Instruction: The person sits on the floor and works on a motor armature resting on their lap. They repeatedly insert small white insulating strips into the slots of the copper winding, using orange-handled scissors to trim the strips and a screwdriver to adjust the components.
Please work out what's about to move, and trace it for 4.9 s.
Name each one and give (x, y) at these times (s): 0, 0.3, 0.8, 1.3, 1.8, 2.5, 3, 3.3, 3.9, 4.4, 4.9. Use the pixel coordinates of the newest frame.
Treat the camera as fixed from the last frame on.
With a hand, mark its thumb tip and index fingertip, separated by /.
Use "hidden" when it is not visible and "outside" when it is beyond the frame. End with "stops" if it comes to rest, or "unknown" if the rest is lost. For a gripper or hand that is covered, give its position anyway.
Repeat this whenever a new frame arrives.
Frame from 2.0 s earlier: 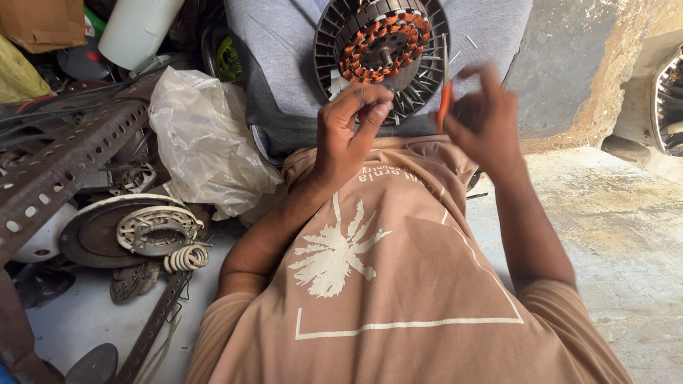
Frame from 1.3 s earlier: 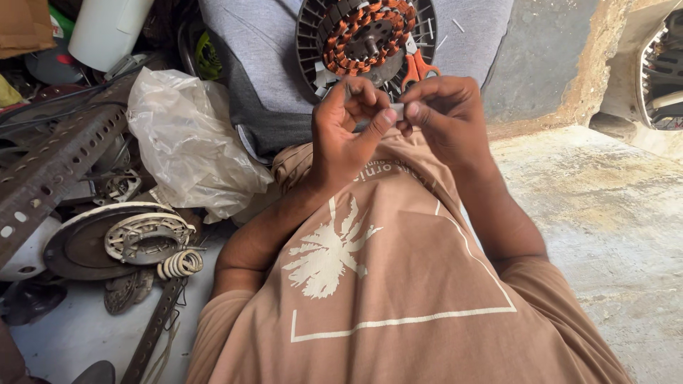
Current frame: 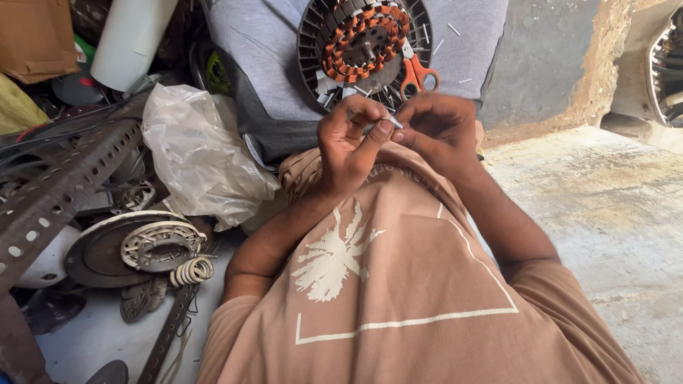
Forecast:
copper-wound motor armature: (364, 38) (364, 38) (364, 38) (364, 38) (364, 38) (364, 38) (364, 38) (352, 47) (366, 67) (373, 73) (375, 75)
small white insulating strip: (393, 122) (390, 112) (395, 116) (400, 113) (401, 108) (388, 104) (375, 104) (369, 64) (351, 54) (345, 56) (336, 58)
left hand: (389, 121)/(377, 110) (388, 112)/(380, 109) (389, 113)/(393, 117) (397, 115)/(395, 115) (396, 111)/(395, 110) (384, 103)/(383, 102) (362, 92)/(362, 95) (339, 60)/(310, 38) (359, 87)/(342, 69) (359, 92)/(354, 74) (360, 94)/(357, 78)
right hand: (396, 133)/(401, 122) (402, 118)/(398, 112) (404, 119)/(404, 110) (405, 117)/(406, 110) (404, 104)/(405, 101) (389, 100)/(395, 100) (374, 110)/(379, 98) (371, 65)/(377, 60) (353, 51)/(353, 46) (350, 53)/(346, 45) (338, 56)/(338, 51)

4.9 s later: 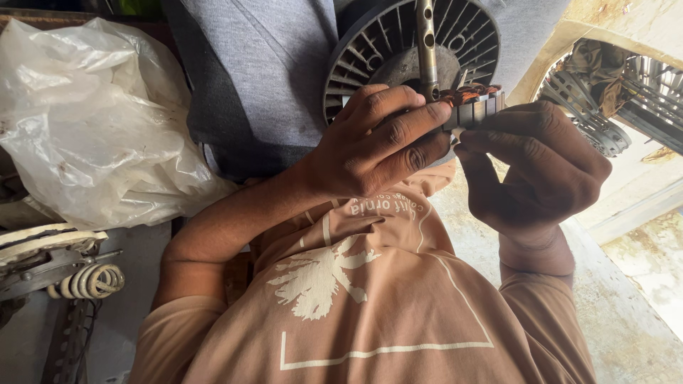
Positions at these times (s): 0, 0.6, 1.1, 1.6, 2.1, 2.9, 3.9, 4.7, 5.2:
orange-handled scissors: hidden hidden hidden hidden hidden (494, 125) (443, 194) (504, 162) (479, 103)
copper-wound motor armature: (438, 115) (437, 113) (424, 121) (414, 118) (435, 109) (507, 120) stops
small white insulating strip: (457, 133) (455, 134) (440, 139) (439, 137) hidden hidden hidden hidden hidden
left hand: (434, 157)/(445, 144) (433, 153)/(447, 138) (441, 149)/(428, 72) (426, 124)/(415, 76) (430, 161)/(398, 79) (415, 154)/(406, 142) (457, 189)/(449, 184) (456, 189)/(456, 176) (458, 175)/(458, 171)
right hand: (455, 128)/(470, 133) (457, 126)/(465, 130) (455, 136)/(471, 119) (448, 137)/(476, 94) (500, 111)/(523, 83) (479, 139)/(504, 117) (442, 220)/(442, 188) (491, 180)/(511, 154) (463, 129)/(486, 127)

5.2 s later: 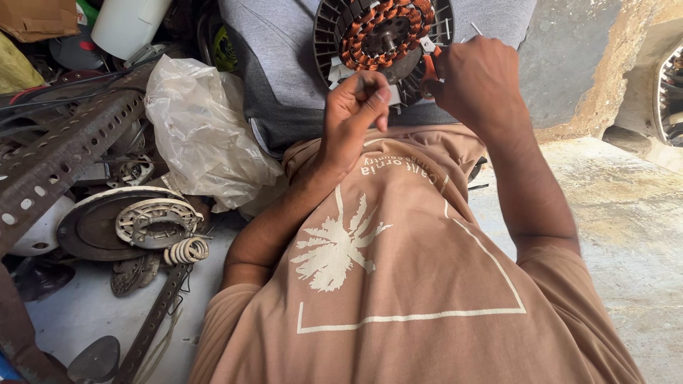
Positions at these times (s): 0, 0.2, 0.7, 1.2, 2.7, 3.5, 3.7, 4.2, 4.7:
copper-wound motor armature: (386, 30) (386, 30) (386, 30) (386, 30) (386, 30) (376, 34) (381, 53) (381, 62) (376, 60)
small white insulating strip: (392, 95) (401, 107) (423, 124) (426, 116) (421, 117) (414, 61) (412, 52) (380, 48) (370, 50)
left hand: (385, 92)/(388, 92) (396, 101)/(399, 107) (420, 120)/(413, 123) (420, 120)/(415, 127) (419, 118)/(414, 117) (378, 54)/outside (388, 72)/(361, 13) (380, 87)/(375, 67) (379, 83)/(378, 65)
right hand: (425, 85)/(448, 78) (427, 83)/(429, 80) (431, 130)/(427, 122) (424, 119)/(427, 117) (425, 113)/(427, 108) (416, 60)/(423, 50) (412, 53)/(419, 51) (387, 43)/(384, 44) (375, 45)/(374, 41)

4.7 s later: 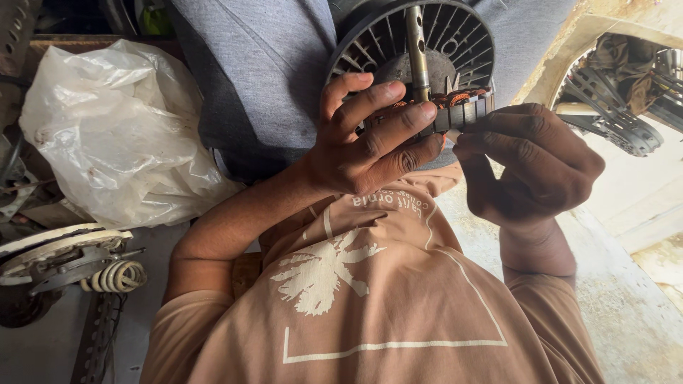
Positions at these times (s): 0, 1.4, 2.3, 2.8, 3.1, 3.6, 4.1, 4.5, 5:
orange-handled scissors: hidden hidden hidden (478, 136) (449, 197) (443, 221) (502, 143) (482, 118) (486, 124)
copper-wound motor armature: (429, 113) (398, 108) (479, 124) stops
small white insulating strip: (452, 135) (422, 144) hidden hidden hidden hidden hidden hidden hidden
small white insulating strip: hidden hidden hidden hidden (416, 174) (444, 194) (425, 178) (434, 178) (466, 223)
left hand: (430, 148)/(444, 139) (422, 146)/(394, 69) (346, 141)/(340, 120) (383, 144)/(380, 139) (414, 177)/(411, 174) (441, 199)/(430, 182) (424, 179)/(426, 171) (426, 177)/(424, 161) (466, 228)/(453, 222)
right hand: (457, 127)/(466, 132) (433, 140)/(445, 131) (468, 132)/(510, 115) (462, 144)/(491, 116) (432, 213)/(440, 190) (432, 235)/(427, 208) (474, 157)/(504, 140) (460, 139)/(469, 129) (470, 215)/(468, 204)

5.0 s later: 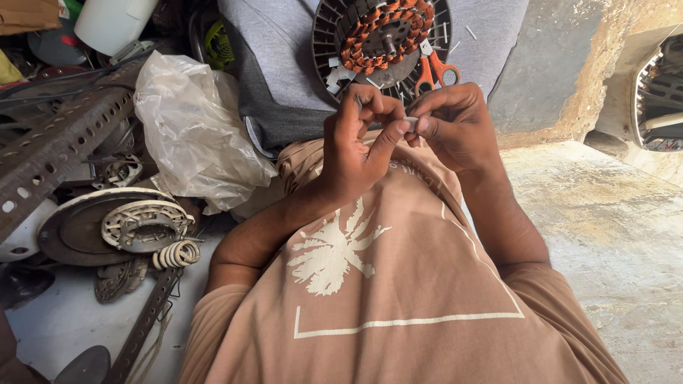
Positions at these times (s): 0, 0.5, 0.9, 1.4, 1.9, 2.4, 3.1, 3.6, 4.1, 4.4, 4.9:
copper-wound motor armature: (386, 32) (386, 32) (386, 32) (386, 32) (386, 32) (386, 32) (386, 32) (386, 32) (371, 47) (359, 46) (364, 59)
small white insulating strip: (411, 125) (419, 121) (409, 122) (421, 126) (411, 117) (418, 118) (413, 110) (407, 101) (399, 57) (383, 47) (358, 42)
left hand: (404, 121)/(383, 109) (412, 123)/(393, 111) (398, 120)/(394, 105) (415, 127)/(411, 117) (404, 118)/(404, 114) (410, 115)/(409, 115) (409, 110)/(407, 107) (399, 94)/(398, 92) (379, 69)/(357, 27) (367, 77)/(356, 55) (368, 84)/(367, 66)
right hand: (421, 125)/(418, 116) (422, 122)/(421, 118) (404, 127)/(411, 116) (427, 119)/(425, 120) (418, 115)/(424, 110) (428, 117)/(426, 109) (419, 110)/(421, 104) (404, 112)/(417, 90) (405, 57)/(413, 56) (388, 51)/(393, 45) (366, 43)/(365, 39)

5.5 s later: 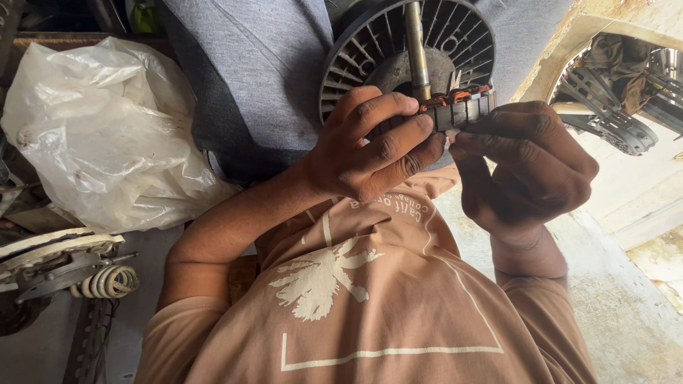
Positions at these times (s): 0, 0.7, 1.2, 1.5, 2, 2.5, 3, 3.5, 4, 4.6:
copper-wound motor armature: (429, 115) (422, 122) (413, 120) (418, 124) (415, 123) (416, 124) (416, 109) (420, 116) (415, 128) (416, 125)
small white insulating strip: (451, 134) (436, 150) (432, 148) (434, 146) (431, 143) (436, 158) (439, 125) (438, 136) hidden hidden
left hand: (431, 147)/(441, 142) (432, 167)/(415, 91) (423, 158)/(410, 108) (425, 158)/(412, 141) (429, 160)/(396, 166) (421, 170)/(413, 150) (433, 129)/(417, 114) (430, 147)/(407, 126) (427, 149)/(408, 144) (428, 139)/(404, 143)
right hand: (453, 129)/(464, 131) (435, 145)/(458, 149) (447, 162)/(462, 148) (441, 188)/(452, 160) (434, 189)/(443, 151) (423, 185)/(442, 176) (459, 127)/(442, 121) (451, 135)/(467, 125) (442, 170)/(458, 147) (448, 158)/(466, 142)

